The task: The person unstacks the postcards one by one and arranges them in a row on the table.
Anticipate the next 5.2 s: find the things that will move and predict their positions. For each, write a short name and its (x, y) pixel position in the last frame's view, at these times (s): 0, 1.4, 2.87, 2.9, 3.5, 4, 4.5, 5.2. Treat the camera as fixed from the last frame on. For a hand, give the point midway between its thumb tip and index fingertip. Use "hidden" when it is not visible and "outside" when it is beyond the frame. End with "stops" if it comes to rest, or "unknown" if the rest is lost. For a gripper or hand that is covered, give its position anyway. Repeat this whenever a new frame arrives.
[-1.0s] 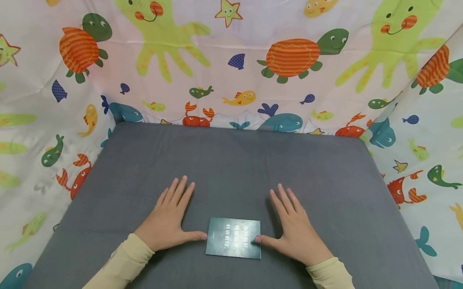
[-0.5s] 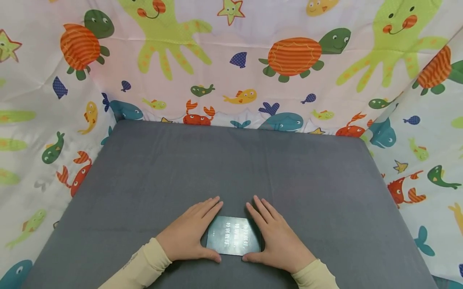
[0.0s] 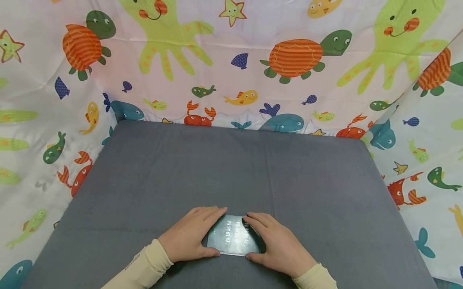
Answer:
dark green postcard with three lines of white text: (234, 234) (171, 174) (137, 152) (137, 152) (134, 149) stops
white postcard with red text: hidden (231, 238) (231, 238) (231, 238) (231, 238) (235, 236) (230, 229) (196, 171)
left hand: (225, 229) (169, 170) (136, 150) (136, 151) (201, 200) (225, 228) (220, 222) (190, 167)
right hand: (247, 234) (187, 173) (151, 153) (152, 154) (212, 194) (242, 236) (238, 230) (205, 171)

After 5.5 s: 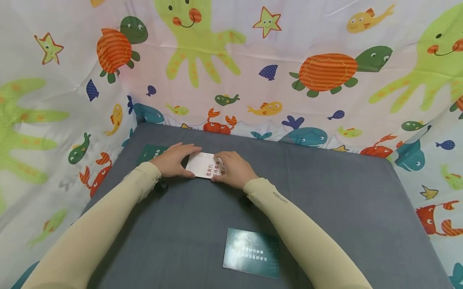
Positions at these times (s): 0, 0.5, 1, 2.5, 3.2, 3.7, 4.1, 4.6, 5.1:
green patterned postcard with two lines of small text: (251, 253) (251, 253) (251, 253) (263, 243) (253, 186) (248, 168) (247, 166) (257, 165) (257, 165)
left hand: (201, 163) (195, 159) (195, 159) (245, 232) (241, 181) (238, 165) (237, 164) (241, 185) (243, 240)
right hand: (215, 167) (209, 163) (215, 161) (264, 240) (257, 186) (252, 168) (252, 167) (257, 192) (264, 248)

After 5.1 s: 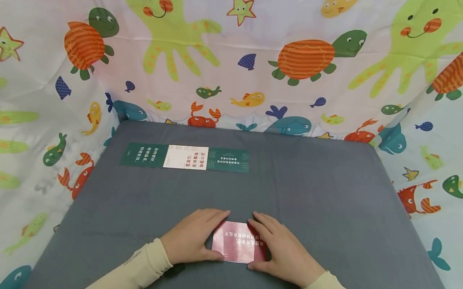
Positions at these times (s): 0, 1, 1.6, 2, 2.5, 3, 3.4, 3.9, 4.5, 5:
red postcard with white text: (239, 242) (251, 225) (271, 169) (274, 161) stops
left hand: (229, 232) (241, 219) (260, 168) (264, 160) (264, 160) (265, 161) (239, 204) (231, 240) stops
right hand: (250, 238) (259, 224) (276, 170) (279, 162) (280, 162) (277, 164) (258, 217) (252, 246) stops

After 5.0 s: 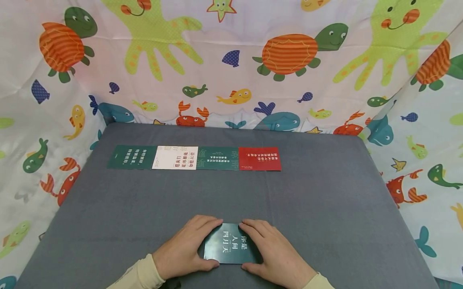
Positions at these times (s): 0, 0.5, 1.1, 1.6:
teal postcard with large white characters: (231, 243) (250, 219) (304, 162) (304, 160)
left hand: (223, 240) (243, 216) (295, 160) (296, 158)
right hand: (241, 243) (259, 220) (308, 162) (307, 159)

